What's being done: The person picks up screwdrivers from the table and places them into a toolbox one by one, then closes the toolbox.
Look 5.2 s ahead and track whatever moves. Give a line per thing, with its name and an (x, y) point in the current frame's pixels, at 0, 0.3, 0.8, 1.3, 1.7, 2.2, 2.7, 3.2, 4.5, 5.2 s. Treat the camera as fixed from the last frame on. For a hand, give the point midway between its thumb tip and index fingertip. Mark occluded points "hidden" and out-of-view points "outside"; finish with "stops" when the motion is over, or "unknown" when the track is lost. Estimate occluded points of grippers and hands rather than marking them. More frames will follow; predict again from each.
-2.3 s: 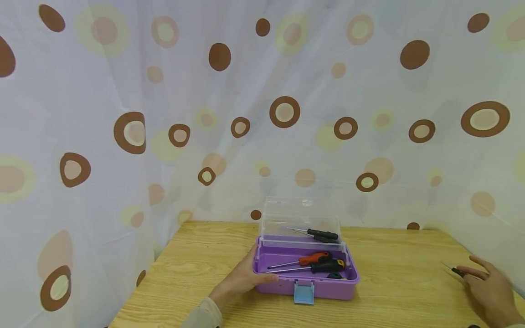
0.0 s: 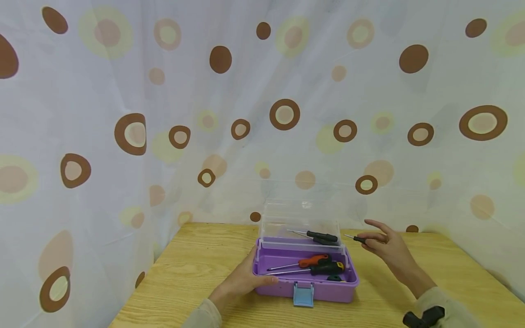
small thin black screwdriver: (358, 239) (344, 240) (331, 241) (328, 243) (327, 244) stops
left hand: (277, 251) (277, 251) (277, 251) (277, 251) (278, 251) (277, 251) (277, 251) (277, 251) (277, 215) (269, 216)
right hand: (366, 227) (352, 227) (339, 227) (333, 228) (334, 227) (334, 230) (335, 230) (339, 228) (352, 218) (345, 222)

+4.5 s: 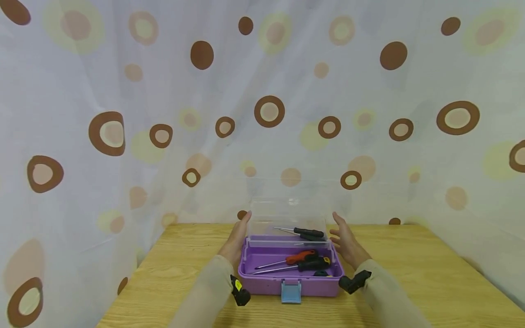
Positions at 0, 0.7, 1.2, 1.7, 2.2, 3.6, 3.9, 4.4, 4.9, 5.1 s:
left hand: (264, 213) (256, 214) (254, 213) (251, 211) (248, 210) (250, 212) (249, 213) (250, 217) stops

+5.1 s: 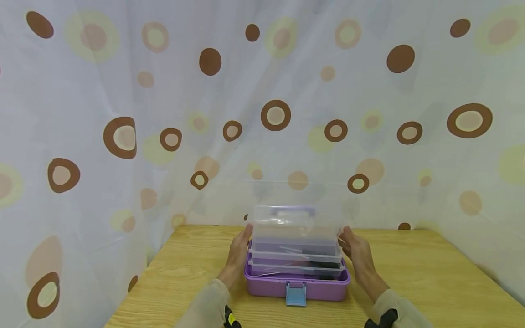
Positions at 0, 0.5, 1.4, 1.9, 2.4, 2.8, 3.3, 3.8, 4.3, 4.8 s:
left hand: (258, 222) (259, 229) (257, 244) (259, 250) (259, 254) (259, 253) (259, 253) (256, 250) (256, 236) (278, 243)
right hand: (347, 226) (345, 230) (347, 247) (346, 252) (346, 257) (347, 257) (347, 257) (349, 258) (354, 280) (335, 296)

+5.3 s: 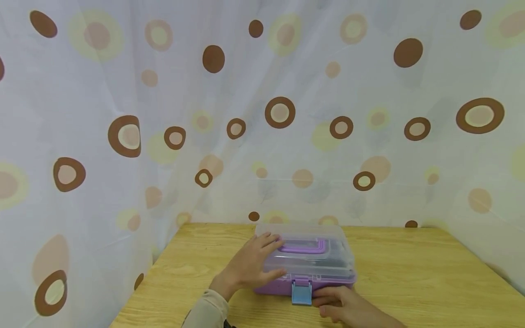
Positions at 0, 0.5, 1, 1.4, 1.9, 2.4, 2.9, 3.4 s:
left hand: (292, 252) (291, 260) (292, 264) (294, 264) (294, 262) (294, 259) (295, 257) unknown
right hand: (320, 294) (315, 301) (312, 296) (309, 292) stops

